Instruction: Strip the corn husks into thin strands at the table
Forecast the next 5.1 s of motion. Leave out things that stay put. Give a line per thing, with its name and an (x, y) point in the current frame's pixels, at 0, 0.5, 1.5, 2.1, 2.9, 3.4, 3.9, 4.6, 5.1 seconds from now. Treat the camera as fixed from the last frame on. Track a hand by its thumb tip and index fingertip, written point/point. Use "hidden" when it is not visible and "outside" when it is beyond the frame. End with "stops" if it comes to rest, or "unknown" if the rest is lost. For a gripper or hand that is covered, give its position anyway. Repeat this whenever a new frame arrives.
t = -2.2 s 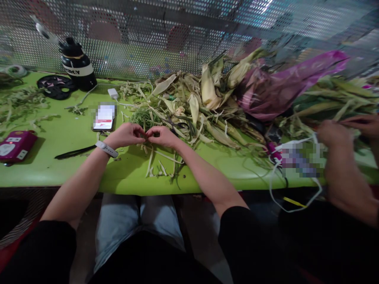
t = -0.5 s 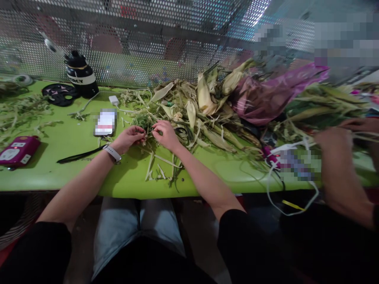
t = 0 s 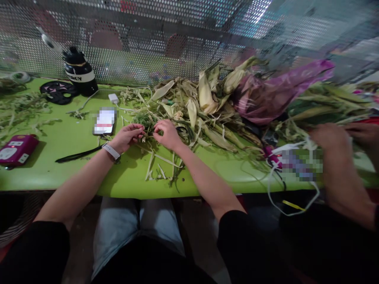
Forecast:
left hand: (144, 130)/(142, 128) (151, 139)/(150, 139) (149, 136)/(146, 137) (147, 138)/(147, 135) (146, 137)/(146, 135) (150, 144)/(147, 137) (150, 143)/(150, 137) (147, 139)/(145, 138) (147, 139)/(147, 137)

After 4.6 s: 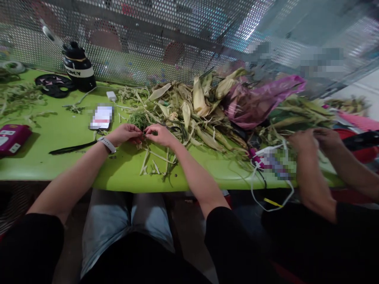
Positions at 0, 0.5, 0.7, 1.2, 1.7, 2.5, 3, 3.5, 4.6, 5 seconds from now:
left hand: (144, 135)/(142, 135) (143, 136)/(143, 134) (142, 135)/(142, 133) (143, 143)/(146, 136) (148, 139)/(145, 142) (144, 137)/(145, 137) (145, 143)/(145, 138) (144, 138)/(142, 136) (139, 138)/(139, 134) (143, 134)/(145, 133)
right hand: (147, 137)/(148, 138) (148, 136)/(149, 136) (148, 139)/(149, 140) (147, 140)/(147, 141) (147, 135)/(147, 137) (147, 141)/(146, 141) (147, 139)/(147, 140) (147, 140)/(148, 141) (143, 142)/(137, 128) (145, 136)/(139, 130)

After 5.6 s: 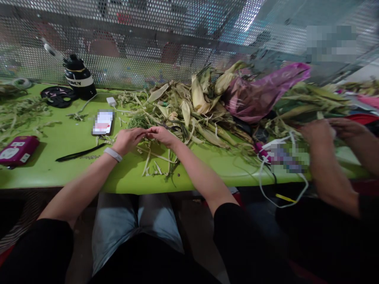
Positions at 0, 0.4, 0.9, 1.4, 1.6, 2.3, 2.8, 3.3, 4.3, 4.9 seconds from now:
left hand: (145, 135)/(147, 132) (145, 135)/(147, 131) (145, 135)/(148, 128) (146, 137)/(150, 131) (144, 135)/(148, 129) (141, 134)/(144, 133) (136, 132)/(139, 133) (136, 137)/(138, 140) (141, 123)/(132, 139) (153, 145)/(143, 137)
right hand: (146, 137)/(146, 135) (148, 136)/(144, 133) (148, 135)/(148, 133) (148, 138)/(146, 134) (148, 135)/(148, 132) (150, 135)/(150, 133) (151, 135)/(151, 134) (151, 131)/(153, 130) stops

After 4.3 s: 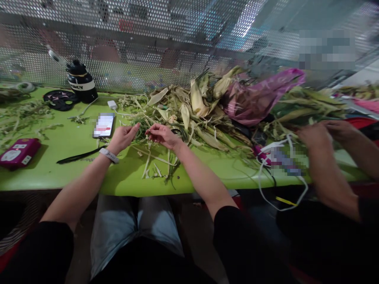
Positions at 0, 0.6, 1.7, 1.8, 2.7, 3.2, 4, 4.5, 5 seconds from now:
small twisted corn husk strand: (148, 137) (147, 139) (143, 143) (143, 143) (138, 141) (140, 138) (144, 138) (147, 137) (148, 140)
left hand: (141, 126)/(133, 142) (153, 147)/(144, 140) (144, 140)/(141, 142) (144, 140)/(141, 143) (139, 138)/(136, 141) (139, 130)/(133, 135) (145, 132)/(137, 136) (147, 139)/(146, 137) (149, 141)/(145, 143)
right hand: (150, 131)/(152, 131) (150, 132)/(151, 131) (146, 152)/(147, 149) (147, 150)/(147, 149) (140, 139)/(143, 141) (141, 138)/(143, 140) (144, 137)/(146, 138) (146, 133)/(150, 136) (174, 129)/(173, 130)

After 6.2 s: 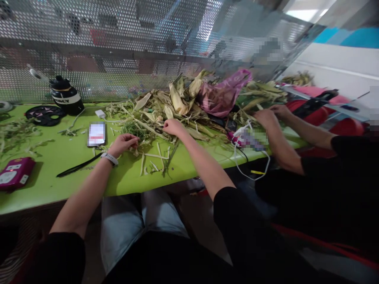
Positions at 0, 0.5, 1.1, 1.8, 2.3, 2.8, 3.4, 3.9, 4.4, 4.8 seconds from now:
small twisted corn husk strand: (140, 142) (138, 142) (141, 148) stops
black-handled scissors: (162, 128) (157, 124) (153, 127) (154, 131) (160, 134) (162, 144) (162, 145) (160, 146) (157, 150) (156, 150)
left hand: (140, 139)/(138, 141) (139, 139)/(137, 143) (143, 150)/(142, 148) (143, 145)/(141, 146) (144, 148)/(144, 147) (141, 147)/(141, 148) (143, 147)/(142, 148) (143, 143)/(140, 147) stops
right hand: (164, 130)/(164, 130) (162, 125)/(157, 128) (153, 137)/(152, 135) (155, 139)/(156, 133) (162, 139)/(162, 136) (165, 148)/(164, 145) (167, 149)/(165, 146) (164, 150)/(165, 147) (160, 153)/(161, 149) (158, 154)/(161, 150)

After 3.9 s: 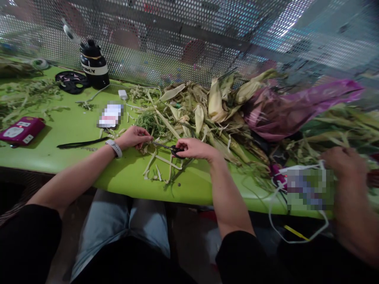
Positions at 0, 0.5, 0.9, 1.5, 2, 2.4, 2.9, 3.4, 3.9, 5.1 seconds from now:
black-handled scissors: (172, 149) (167, 151) (167, 151) (166, 151) (167, 150) (165, 151) (166, 150) (163, 151) (163, 152) (171, 135)
left hand: (154, 139)/(150, 142) (154, 139)/(150, 142) (154, 139)/(150, 142) (153, 139)/(150, 142) (152, 138)/(150, 141) (153, 139)/(150, 142) (154, 137)/(151, 141) (154, 138)/(151, 142) (154, 138)/(151, 141) (144, 145)/(152, 136)
right hand: (176, 156)/(178, 152) (170, 157)/(173, 153) (167, 157)/(172, 153) (167, 157)/(172, 154) (170, 154)/(175, 152) (169, 156)/(171, 152) (170, 156)/(172, 151) (167, 156)/(169, 151) (165, 156)/(169, 151) (171, 141)/(176, 140)

